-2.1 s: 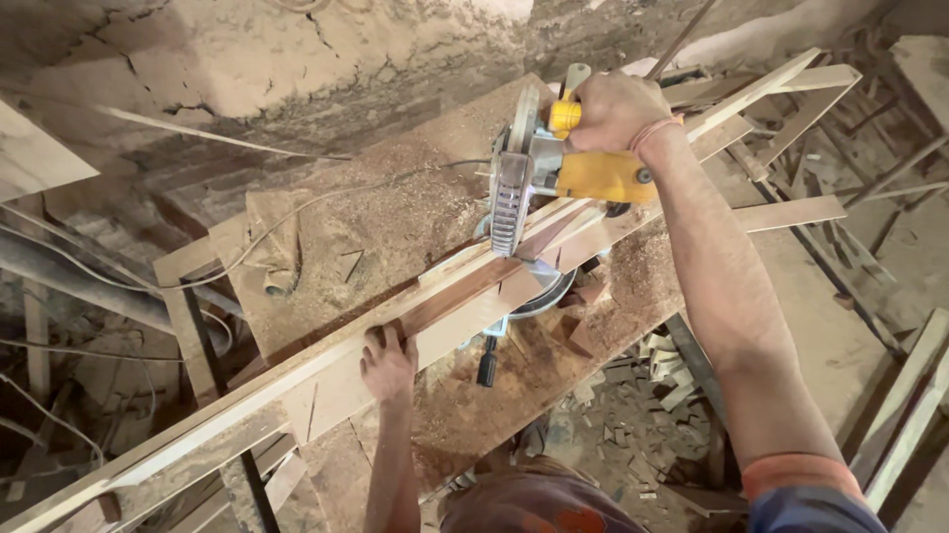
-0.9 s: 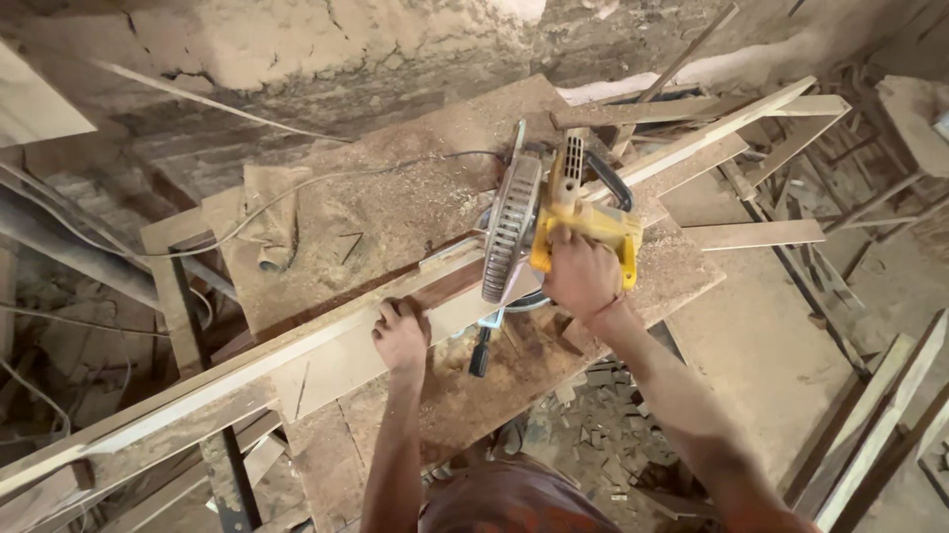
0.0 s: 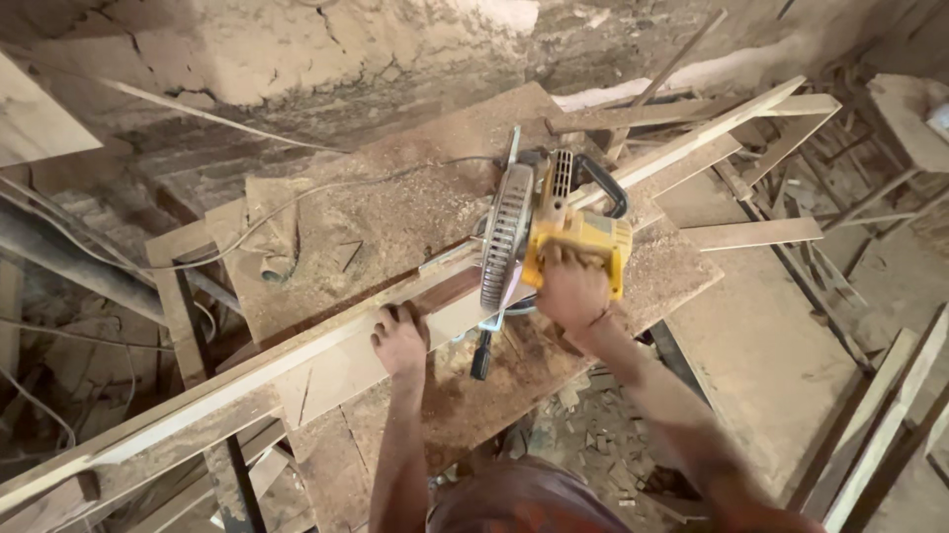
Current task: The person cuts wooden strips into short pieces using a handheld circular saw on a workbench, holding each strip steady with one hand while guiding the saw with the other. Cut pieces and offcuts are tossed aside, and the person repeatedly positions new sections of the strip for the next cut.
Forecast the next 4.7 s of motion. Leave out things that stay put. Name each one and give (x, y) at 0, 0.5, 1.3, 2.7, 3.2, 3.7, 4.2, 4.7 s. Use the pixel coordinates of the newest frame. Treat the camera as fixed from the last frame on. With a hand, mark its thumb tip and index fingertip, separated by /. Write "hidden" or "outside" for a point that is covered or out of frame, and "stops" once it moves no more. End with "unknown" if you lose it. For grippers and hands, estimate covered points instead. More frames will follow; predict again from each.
yellow miter saw: (556, 230) (564, 165) (561, 164) (556, 219) (551, 233) (549, 240) (564, 161) (564, 159)
short reddish-brown wooden strip: (442, 293) (479, 310) (449, 300) (455, 290) (449, 291) (448, 292) (482, 296) (477, 296)
left hand: (423, 316)/(401, 305) (468, 368)/(444, 346) (405, 322)/(375, 314) (436, 308)/(420, 296) (436, 309)/(422, 297) (434, 305)/(422, 296) (479, 335)/(452, 307) (451, 313)/(422, 307)
right hand: (554, 269)/(550, 244) (577, 145)/(588, 124) (575, 143)/(591, 122) (536, 266)/(557, 237) (551, 280)/(550, 264) (542, 299)/(541, 272) (579, 135)/(594, 113) (582, 133)/(595, 109)

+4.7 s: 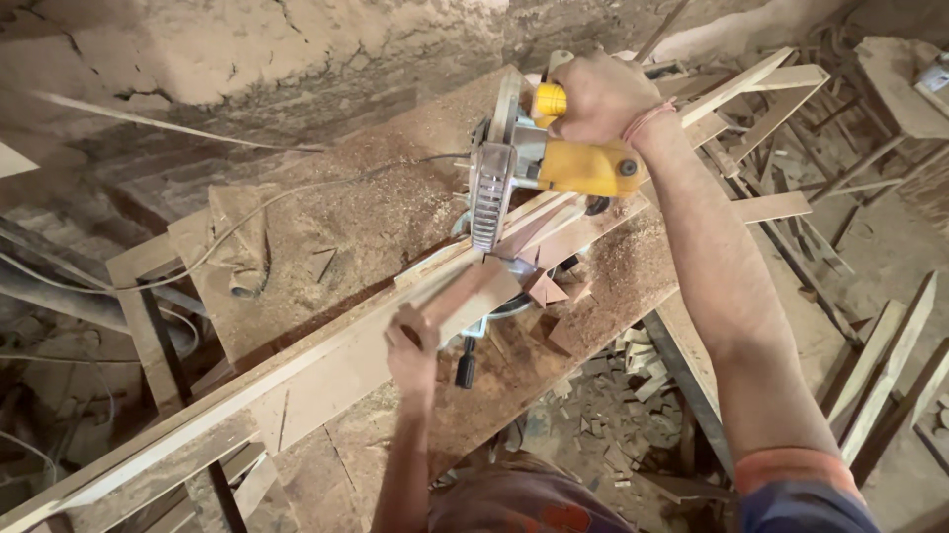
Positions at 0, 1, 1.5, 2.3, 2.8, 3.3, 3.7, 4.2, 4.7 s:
yellow miter saw: (540, 158) (532, 196) (532, 230) (530, 194) (544, 151) (542, 153) (543, 153) (543, 162) (539, 173)
short reddish-brown wooden strip: (460, 301) (445, 288) (439, 293) (446, 290) (478, 304) (452, 301) (456, 283) stops
left hand: (433, 320)/(403, 315) (431, 303)/(415, 292) (431, 310)/(415, 294) (435, 309)/(420, 294) (474, 338)/(459, 324) (431, 312)/(414, 298) (435, 304)/(418, 290) (451, 292)/(436, 281) (434, 300)/(435, 281)
right hand: (558, 130)/(570, 103) (552, 199)/(548, 161) (530, 283)/(534, 263) (540, 208)/(548, 170) (559, 128)/(562, 93) (561, 127)/(561, 97) (560, 128)/(566, 95) (559, 142)/(568, 109) (548, 148)/(564, 119)

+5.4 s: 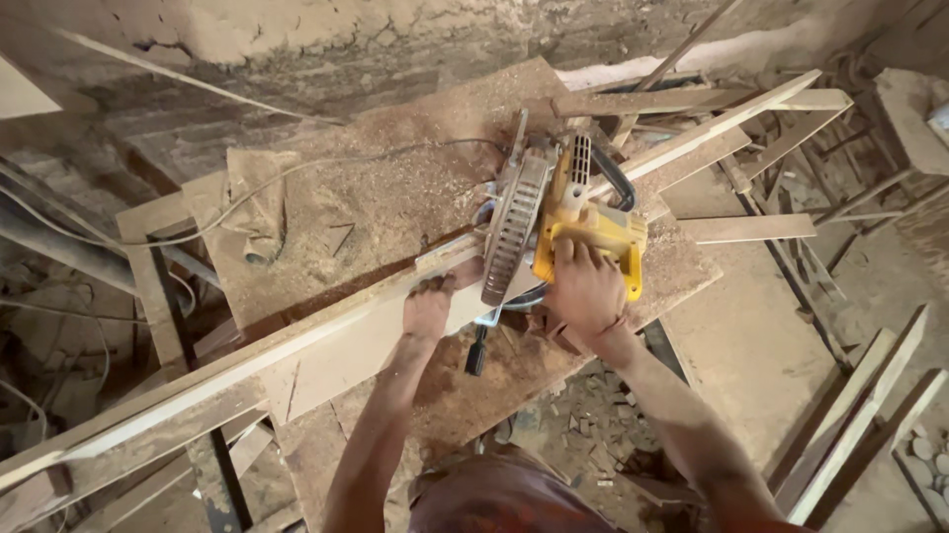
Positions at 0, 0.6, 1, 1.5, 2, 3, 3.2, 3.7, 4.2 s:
yellow miter saw: (564, 225) (558, 227) (557, 231) (573, 170) (573, 160) stops
short reddish-brown wooden strip: (463, 275) (462, 275) (461, 275) (484, 277) (467, 282) (494, 262) (492, 260) (492, 260) (480, 266)
left hand: (444, 290)/(451, 271) (446, 286)/(451, 271) (446, 283)/(450, 268) (480, 303)/(469, 280) (448, 284)/(433, 279) (493, 279)/(479, 258) (535, 294)/(508, 262) (572, 311)/(562, 284) (460, 294)/(465, 259)
right hand: (557, 275)/(562, 250) (550, 286)/(555, 270) (545, 294)/(549, 272) (589, 152)/(602, 132) (598, 137)/(605, 108) (598, 138)/(606, 111) (599, 136)/(607, 112) (593, 131)/(603, 107) (594, 140)/(602, 111)

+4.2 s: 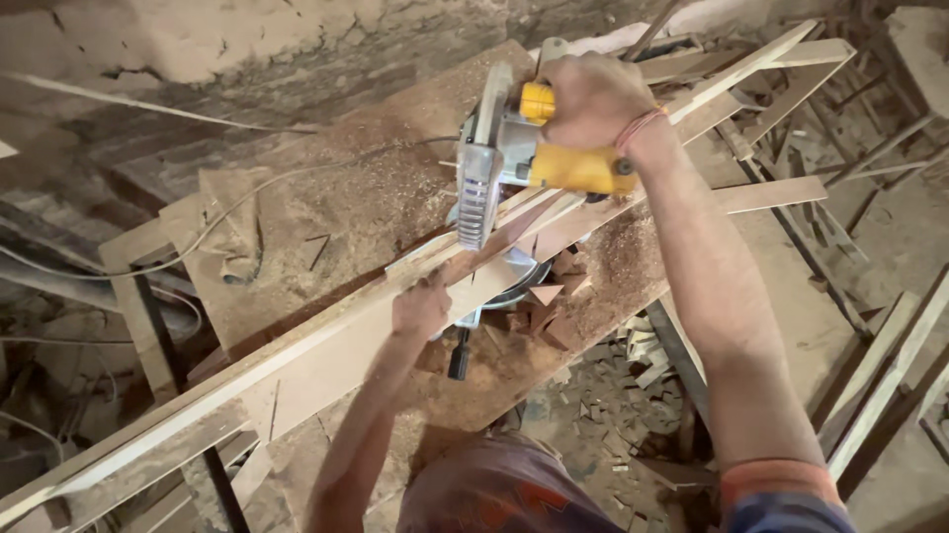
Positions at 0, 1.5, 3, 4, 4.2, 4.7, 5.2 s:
yellow miter saw: (531, 155) (524, 232) (534, 155) (536, 153) (535, 154) (545, 159) (531, 203)
short reddish-brown wooden strip: (460, 266) (453, 266) (475, 280) (480, 257) (473, 260) (481, 259) (473, 256)
left hand: (442, 297)/(445, 260) (452, 288)/(460, 251) (459, 277)/(443, 264) (482, 271)/(469, 250) (453, 282)/(457, 257) (454, 279)/(471, 251) (472, 286)/(472, 252)
right hand: (548, 131)/(554, 99) (520, 288)/(539, 277) (562, 119)/(568, 92) (561, 129)/(574, 100) (556, 131)/(573, 99) (566, 145)/(578, 107) (566, 235)/(564, 202)

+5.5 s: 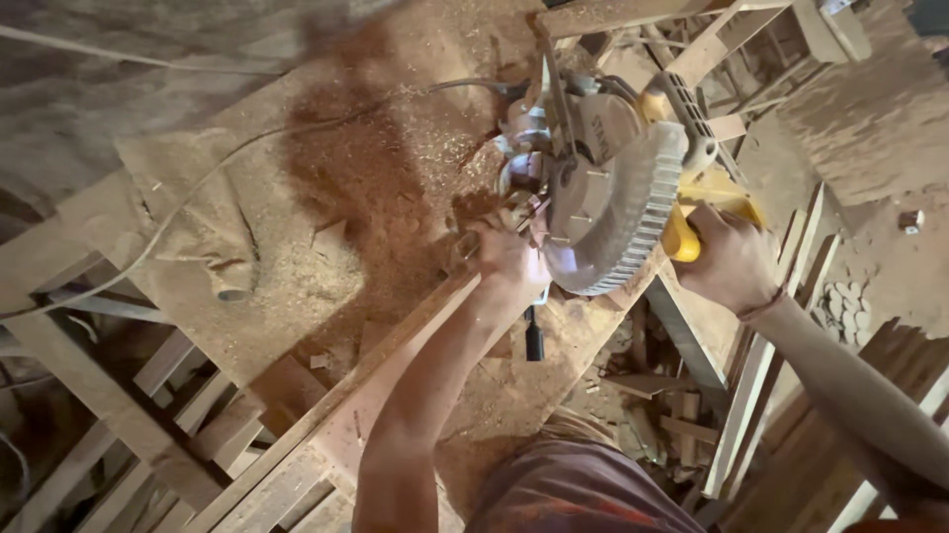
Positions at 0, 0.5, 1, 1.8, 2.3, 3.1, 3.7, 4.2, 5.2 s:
yellow miter saw: (638, 192) (632, 197) (624, 200) (664, 96) (691, 96) stops
short reddish-brown wooden strip: hidden hidden hidden (527, 227) (491, 272) hidden hidden hidden hidden
bunch of triangular wood pieces: (603, 265) (603, 265) (603, 265) (603, 265) (603, 265) (574, 257) (548, 265) (525, 267) (523, 264)
left hand: (538, 262)/(526, 214) (509, 257)/(520, 215) (518, 273)/(511, 232) (542, 259)/(527, 240) (505, 291)/(494, 280) (602, 299)/(571, 255) (585, 306)/(565, 275) (581, 299)/(546, 268) (588, 300)/(563, 261)
right hand: (673, 246)/(688, 224) (647, 255)/(671, 250) (652, 263)/(662, 258) (724, 55)/(741, 7) (847, 10)/outside (587, 233)/(596, 198) (592, 227)/(596, 214) (575, 259)/(563, 230) (588, 269)/(574, 251)

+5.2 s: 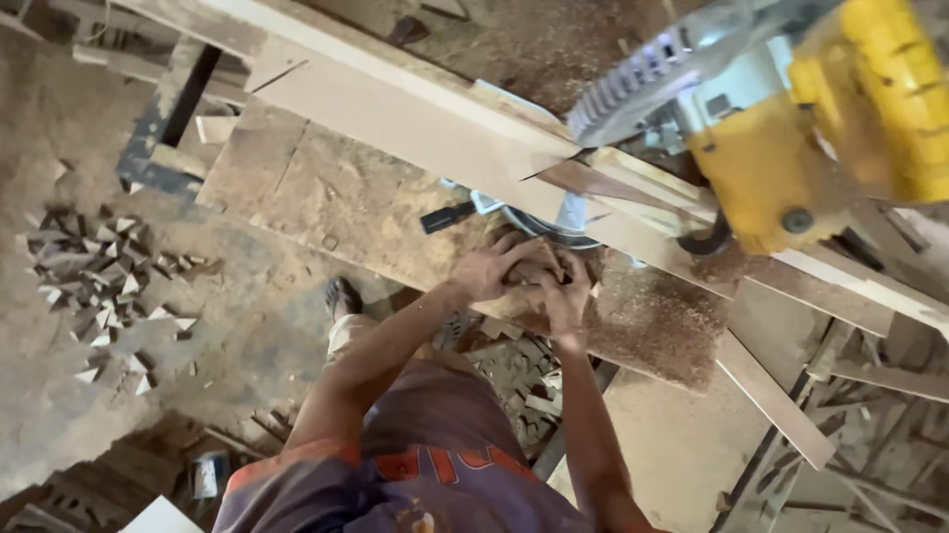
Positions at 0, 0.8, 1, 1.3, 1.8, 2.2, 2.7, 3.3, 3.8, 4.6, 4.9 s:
bunch of triangular wood pieces: (534, 269) (275, 225) (129, 255) (102, 266) (102, 266) (102, 266) (102, 266) (102, 266) (102, 266) hidden hidden
small brown wood wedge: (566, 176) (566, 176) (566, 176) (566, 176) (566, 176) (566, 178) (538, 180) hidden hidden hidden hidden
left hand: (515, 291)/(539, 240) (143, 291)/(95, 244) outside (120, 408)/(77, 399) (276, 389)/(255, 372) (279, 299)/(259, 278) (310, 322)/(300, 300) (202, 286)/(218, 267) (60, 322)/(50, 323) (342, 333)/(344, 310) (384, 360)/(391, 336)
right hand: (544, 271)/(556, 250) (122, 268)/(128, 234) outside (167, 303)/(175, 266) (459, 276)/(467, 269) (567, 192)/(597, 177) (523, 175)/(564, 164) (236, 299)/(263, 253) (331, 380)/(358, 361) outside outside

